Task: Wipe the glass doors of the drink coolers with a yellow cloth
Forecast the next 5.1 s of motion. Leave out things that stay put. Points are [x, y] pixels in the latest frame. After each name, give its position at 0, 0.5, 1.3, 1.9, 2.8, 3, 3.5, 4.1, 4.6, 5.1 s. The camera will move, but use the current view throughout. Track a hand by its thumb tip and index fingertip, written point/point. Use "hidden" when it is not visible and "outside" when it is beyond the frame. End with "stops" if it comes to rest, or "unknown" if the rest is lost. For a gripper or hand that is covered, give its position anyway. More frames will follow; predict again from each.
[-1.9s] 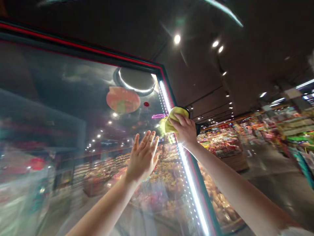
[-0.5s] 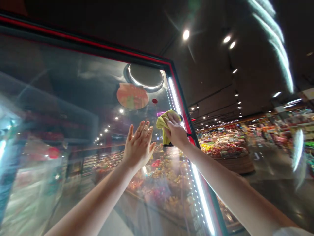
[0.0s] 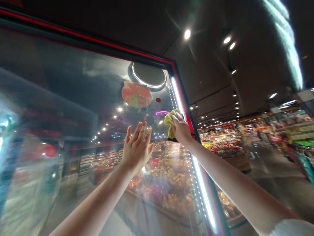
yellow cloth with black backing: [173, 124] [168, 118] [159, 122] [162, 127] [128, 143] [136, 135] [131, 138] [115, 131] [101, 129] [98, 130]
left hand: [153, 142]/[155, 125] [142, 143]/[144, 127] [134, 146]/[136, 127] [131, 147]/[133, 131] [87, 178]/[93, 158] [84, 180]/[90, 160] [84, 181]/[89, 161] [86, 183]/[89, 162] [84, 184]/[89, 163] [41, 177]/[45, 153]
right hand: [171, 122]/[167, 113] [165, 116]/[164, 108] [153, 124]/[150, 114] [161, 125]/[161, 118] [125, 145]/[120, 136] [132, 135]/[129, 127] [128, 137]/[126, 126] [107, 132]/[107, 121] [93, 131]/[89, 121] [84, 131]/[85, 119]

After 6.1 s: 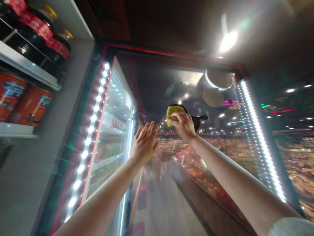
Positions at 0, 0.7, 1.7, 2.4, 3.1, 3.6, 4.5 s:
yellow cloth with black backing: [178, 116] [177, 112] [171, 106] [144, 118] [144, 115] [132, 116] [113, 115]
left hand: [158, 140]/[158, 125] [157, 140]/[158, 126] [143, 139]/[143, 124] [133, 142]/[130, 125] [119, 145]/[116, 128] [110, 143]/[105, 127] [100, 148]/[96, 132]
right hand: [174, 121]/[167, 119] [166, 112]/[167, 103] [164, 103]/[163, 98] [136, 122]/[132, 115] [138, 118]/[133, 112] [126, 118]/[121, 115] [102, 119]/[98, 115]

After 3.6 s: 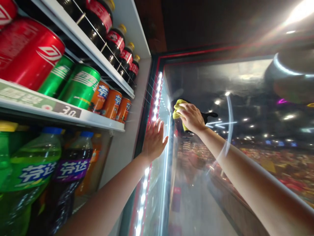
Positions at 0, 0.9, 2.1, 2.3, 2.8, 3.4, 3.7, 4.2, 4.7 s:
yellow cloth with black backing: [184, 113] [167, 112] [154, 121] [154, 130] [173, 122] [166, 131] [176, 117] [182, 121] [197, 116]
left hand: [168, 137]/[164, 122] [160, 140]/[157, 127] [152, 146]/[149, 130] [150, 151]/[147, 137] [157, 151]/[155, 134] [159, 146]/[156, 130] [166, 146]/[162, 131] [176, 141]/[172, 127] [188, 135]/[185, 120]
right hand: [179, 115]/[174, 112] [160, 116]/[156, 113] [147, 127]/[141, 121] [146, 138]/[140, 132] [165, 125]/[161, 121] [163, 132]/[158, 131] [169, 122]/[163, 116] [178, 124]/[171, 115] [190, 119]/[184, 111]

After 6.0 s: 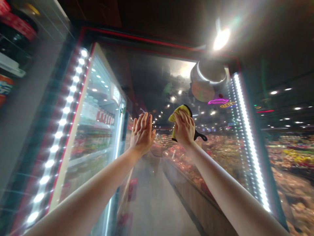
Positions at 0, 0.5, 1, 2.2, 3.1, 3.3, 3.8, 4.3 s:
yellow cloth with black backing: [182, 121] [194, 120] [203, 119] [218, 120] [233, 116] [235, 123] [241, 150] [246, 126]
left hand: [153, 131]/[151, 115] [164, 131]/[164, 116] [174, 131]/[177, 118] [202, 132]/[205, 119] [222, 141]/[231, 128] [223, 142]/[230, 129] [225, 146]/[228, 135] [226, 149]/[235, 136]
right hand: [175, 121]/[171, 113] [188, 119]/[184, 111] [198, 119]/[194, 109] [214, 121]/[210, 111] [231, 115]/[229, 107] [233, 122]/[230, 113] [242, 148]/[234, 137] [241, 126]/[236, 120]

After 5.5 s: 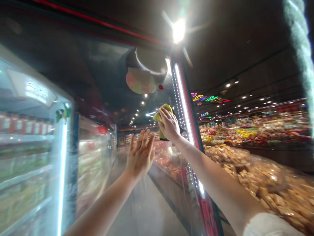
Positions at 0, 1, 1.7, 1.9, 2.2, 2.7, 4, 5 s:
yellow cloth with black backing: [165, 120] [152, 134] [153, 133] [136, 126] [133, 138] [118, 145] [59, 140] [29, 152]
left hand: [152, 149]/[155, 132] [131, 153]/[132, 134] [94, 163]/[93, 142] [87, 165]/[86, 144] [78, 170]/[75, 148] [58, 177]/[52, 152] outside outside
right hand: [162, 121]/[160, 110] [150, 138]/[144, 130] [148, 137]/[141, 127] [129, 130]/[127, 117] [133, 143]/[120, 135] [115, 149]/[102, 141] [43, 150]/[34, 134] [8, 157]/[6, 140]

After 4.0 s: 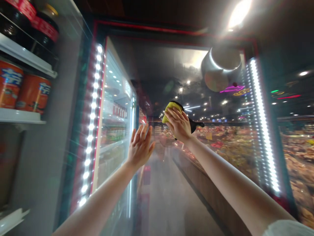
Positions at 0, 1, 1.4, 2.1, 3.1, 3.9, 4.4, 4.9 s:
yellow cloth with black backing: [175, 117] [164, 121] [153, 132] [132, 131] [119, 141] [108, 170] [109, 173] [111, 173]
left hand: [153, 142]/[152, 126] [123, 153]/[124, 137] [118, 159]/[117, 142] [109, 165]/[107, 150] [91, 181]/[87, 163] [89, 189]/[87, 169] [124, 172]/[114, 156] [135, 179]/[113, 162]
right hand: [168, 122]/[163, 111] [156, 122]/[153, 113] [147, 134]/[141, 127] [125, 134]/[118, 124] [109, 144]/[106, 140] [99, 181]/[88, 176] [113, 157]/[110, 145] [145, 180]/[139, 175]

